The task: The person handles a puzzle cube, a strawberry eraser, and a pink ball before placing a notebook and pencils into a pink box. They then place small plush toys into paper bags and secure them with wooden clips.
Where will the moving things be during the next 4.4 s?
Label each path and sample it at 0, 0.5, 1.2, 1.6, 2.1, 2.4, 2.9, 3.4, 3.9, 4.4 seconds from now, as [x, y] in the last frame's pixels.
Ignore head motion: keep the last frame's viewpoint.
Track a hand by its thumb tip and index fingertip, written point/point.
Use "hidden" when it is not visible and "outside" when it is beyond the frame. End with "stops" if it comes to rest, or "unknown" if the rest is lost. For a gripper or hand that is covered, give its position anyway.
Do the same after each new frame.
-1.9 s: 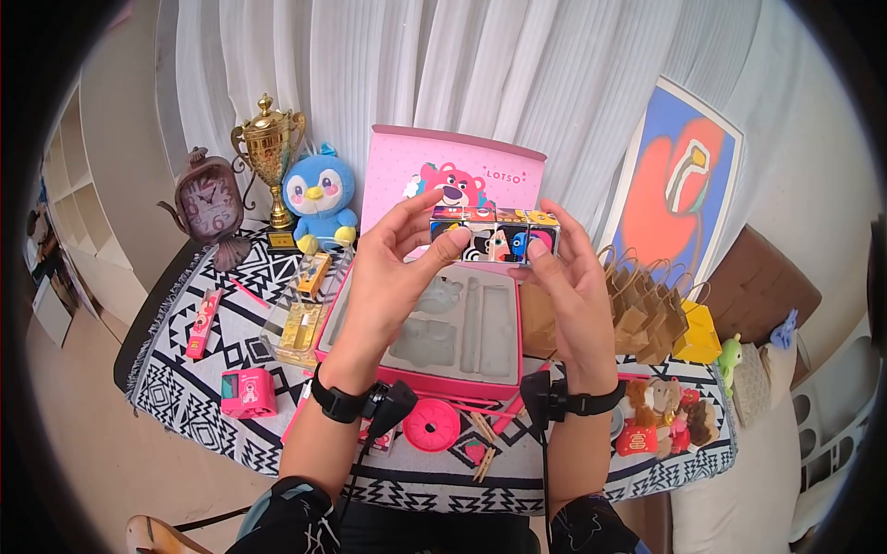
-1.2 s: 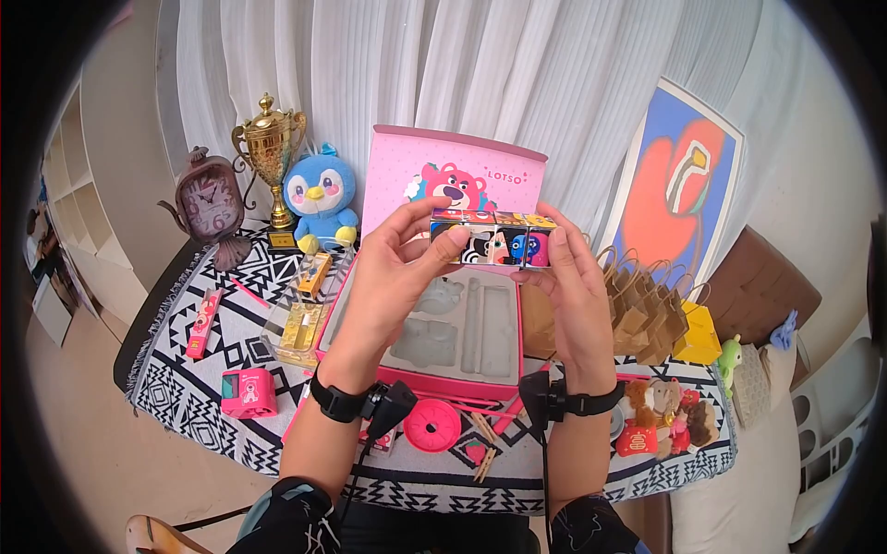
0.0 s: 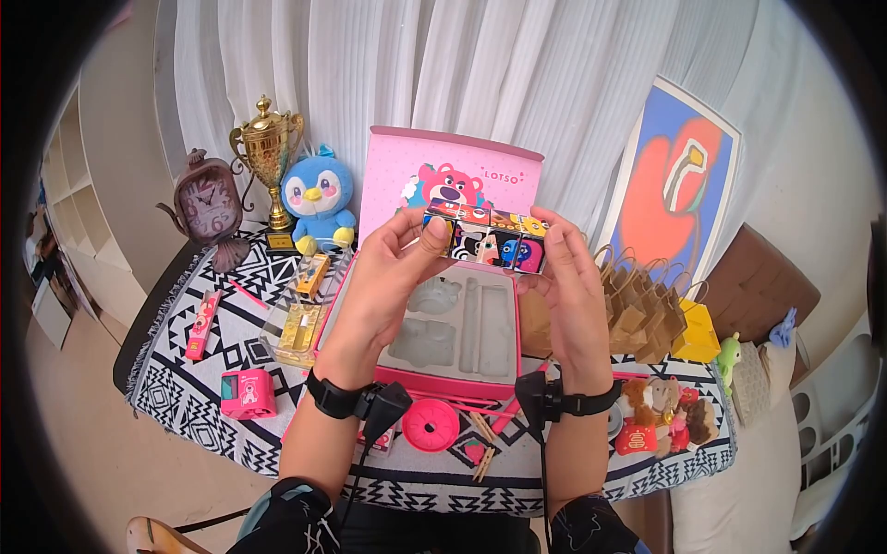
colorful folding puzzle cube: [486, 237] [490, 225] [463, 257] [465, 258] [471, 245] [481, 245] [479, 233] [482, 223] [486, 222] [483, 234]
left hand: [445, 220]/[449, 212] [446, 221]/[447, 190] [438, 215]/[439, 193] [440, 214]/[452, 198] [462, 237]/[450, 207] [474, 248]/[467, 220] [449, 221]/[474, 225] [415, 204]/[455, 228] [424, 207]/[462, 222] [437, 217]/[470, 231]
right hand: [556, 226]/[529, 212] [534, 241]/[531, 207] [455, 310]/[476, 243] [456, 306]/[479, 250] [462, 292]/[488, 256] [466, 284]/[486, 242] [489, 266]/[501, 225] [529, 242]/[510, 225] [535, 241]/[510, 224] [524, 244]/[499, 233]

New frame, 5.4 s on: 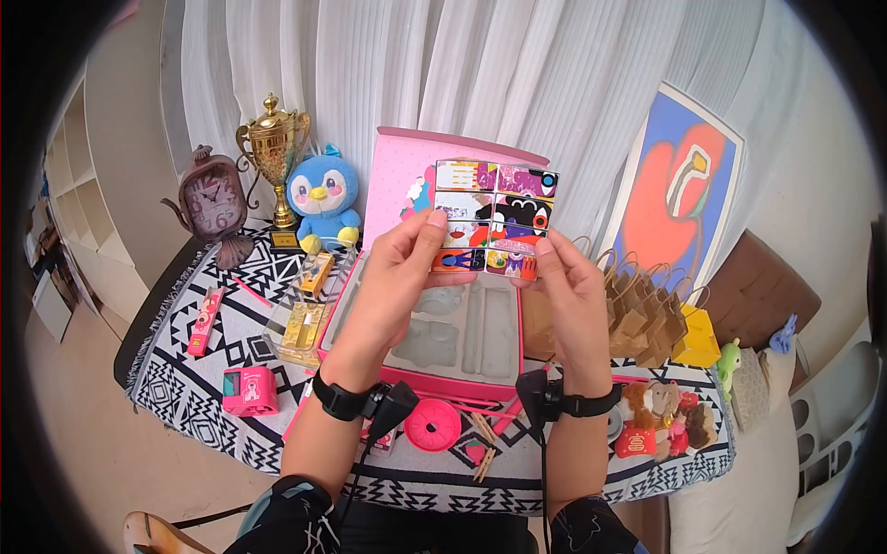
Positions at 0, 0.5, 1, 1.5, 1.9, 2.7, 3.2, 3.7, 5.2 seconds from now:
colorful folding puzzle cube: [493, 220] [495, 219] [495, 216] [471, 216] [349, 202] [338, 274] [337, 275] [354, 284] [354, 284]
left hand: [441, 211]/[466, 214] [437, 209]/[463, 216] [437, 208]/[462, 208] [471, 239]/[448, 207] [340, 211]/[332, 200] [336, 282]/[311, 262] [328, 272]/[319, 279] [291, 293]/[278, 276] [353, 462]/[359, 404]
right hand: [541, 242]/[526, 219] [540, 241]/[523, 219] [548, 238]/[528, 215] [484, 273]/[485, 228] [527, 263]/[526, 229] [574, 270]/[565, 244] [566, 274]/[556, 250] [577, 265]/[568, 247] [515, 347]/[507, 323]

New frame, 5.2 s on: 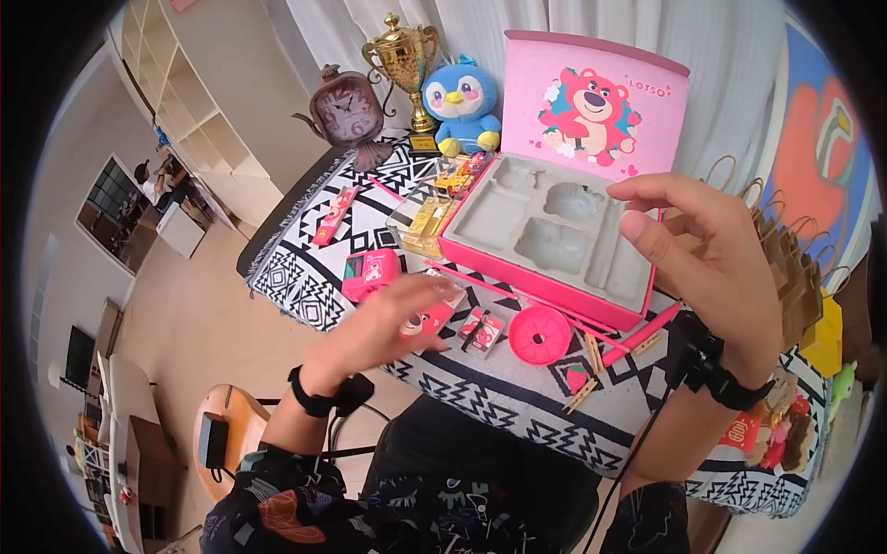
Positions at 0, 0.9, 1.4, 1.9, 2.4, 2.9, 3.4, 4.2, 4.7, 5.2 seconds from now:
small pink pack with black band: [480, 331] [511, 159] [517, 170] [519, 174] [515, 173] stops
strawberry eraser: [577, 378] [577, 378] [577, 378] [577, 378] [577, 378] [585, 368] [596, 354] [618, 150] [598, 155] [535, 157]
left hand: [438, 352]/[460, 290] [502, 183]/[521, 144] [502, 193]/[522, 159] [506, 195]/[519, 179] [543, 213]/[557, 185] [566, 393]/[576, 368] [571, 373]/[605, 348] [606, 156]/[606, 145] [589, 157]/[593, 159] [428, 72]/[421, 102]
right hand: [625, 225]/[622, 201] [617, 229]/[620, 200] [619, 231]/[619, 205] [611, 230]/[614, 210] [619, 229]/[615, 199] [633, 212]/[633, 186] [646, 204]/[644, 195] [627, 163]/[629, 148] [606, 167]/[612, 140] [545, 159]/[552, 151]

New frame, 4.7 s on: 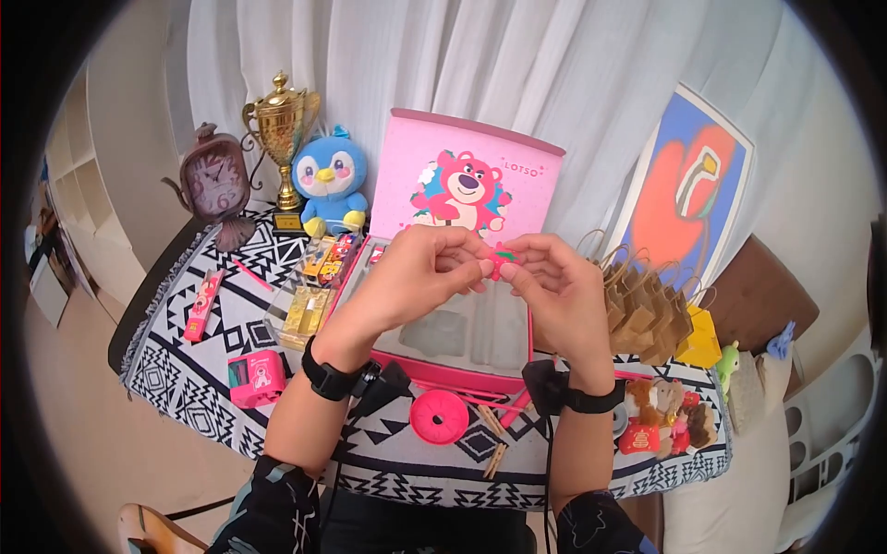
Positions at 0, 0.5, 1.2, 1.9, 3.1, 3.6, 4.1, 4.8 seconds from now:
strawberry eraser: [499, 263] [413, 250] [413, 263] [412, 265] hidden [414, 265] stops
pink ball half with gray core: hidden hidden hidden hidden [600, 422] [600, 422] [598, 420] [526, 445]
wooden clip: [493, 461] [493, 461] [493, 461] [493, 461] [493, 461] [493, 461] [493, 461] [420, 491]
left hand: [488, 263]/[488, 262] [338, 172]/[325, 205] [235, 157]/[230, 202] [232, 156]/[235, 193] [266, 193]/[261, 231] [391, 242]/[367, 257] [445, 362]/[469, 306] [456, 473]/[471, 405]
right hand: [503, 272]/[509, 245] [426, 250]/[432, 241] [420, 261]/[424, 253] [416, 265]/[424, 262] [385, 388]/[367, 358] [614, 408]/[623, 375] [606, 441]/[596, 401] [532, 443]/[554, 398]

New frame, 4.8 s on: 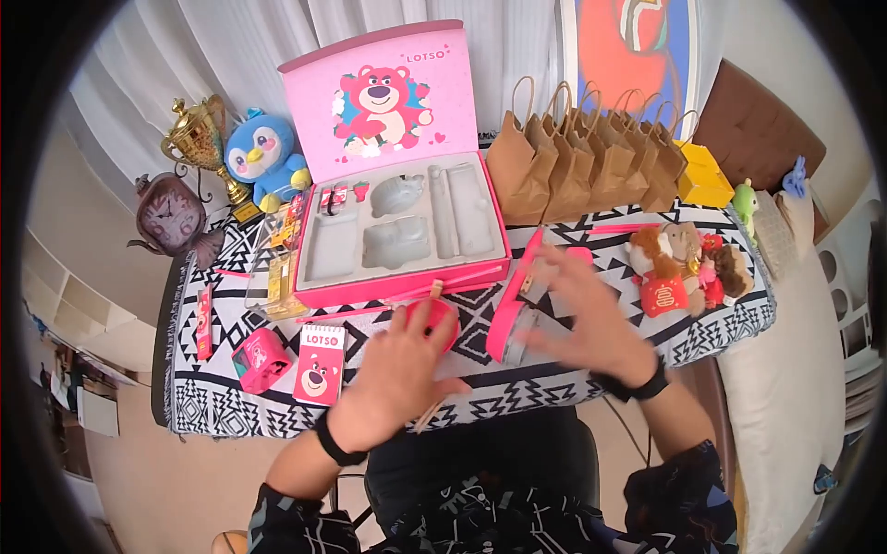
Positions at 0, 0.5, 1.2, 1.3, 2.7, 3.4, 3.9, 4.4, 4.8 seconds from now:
hollow pink ball half: [434, 324] [424, 316] [425, 329] [425, 329] [402, 221] [357, 108] [377, 113] stops
pink ball half with gray core: [511, 332] [499, 338] [545, 337] [579, 320] [525, 155] [431, 77] [411, 92] [412, 94] [417, 97]
wooden clip: [427, 415] [535, 323] stops
left hand: [458, 385]/[447, 306] [449, 362]/[454, 311] [467, 463]/[469, 457] [472, 480]/[483, 468] [438, 281]/[375, 160] [397, 166]/[357, 42] [411, 172]/[381, 55] [411, 167]/[380, 56] [408, 172]/[385, 49]
right hand: [520, 329]/[525, 269] [501, 362]/[502, 304] [540, 368]/[541, 296] [567, 352]/[581, 279] [566, 93]/[505, 122] [418, 130]/[444, 30] [399, 168]/[395, 50] [409, 160]/[395, 54] [406, 163]/[403, 56]

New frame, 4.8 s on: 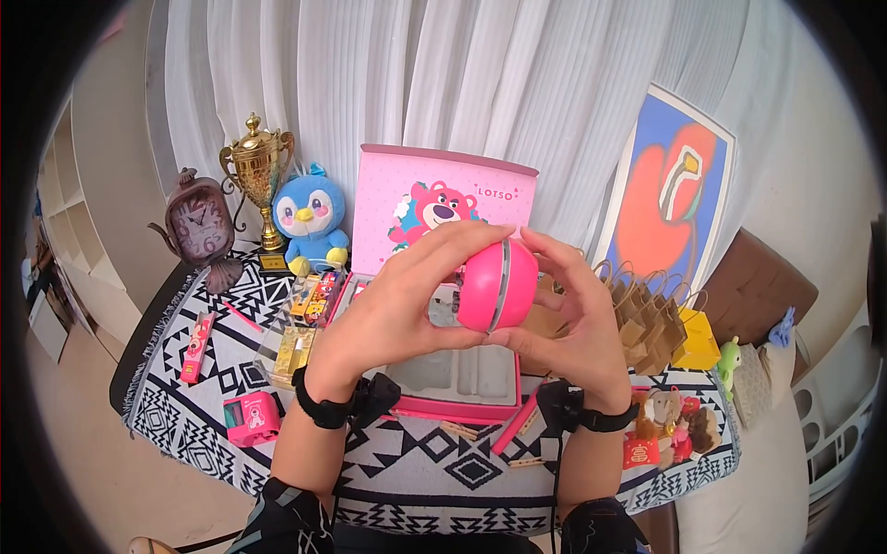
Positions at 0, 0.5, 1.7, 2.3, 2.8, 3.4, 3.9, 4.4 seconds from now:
hollow pink ball half: [481, 287] [488, 293] [495, 302] [394, 254] [421, 282] [439, 298] [416, 317] [416, 320]
pink ball half with gray core: [520, 284] [525, 288] [525, 297] [409, 228] [439, 263] [449, 292] [412, 311] [413, 315]
left hand: [486, 339]/[510, 229] [484, 344]/[517, 241] [500, 359]/[518, 243] [369, 184]/[443, 218] [414, 206]/[469, 253] [357, 181]/[387, 191] [242, 173]/[273, 154] [226, 176]/[258, 154]
right hand: [491, 337]/[519, 238] [501, 316]/[518, 243] [516, 292]/[519, 262] [490, 298]/[510, 244] [458, 334]/[492, 239] [455, 326]/[479, 254] [432, 337]/[423, 284] [427, 335]/[422, 290]

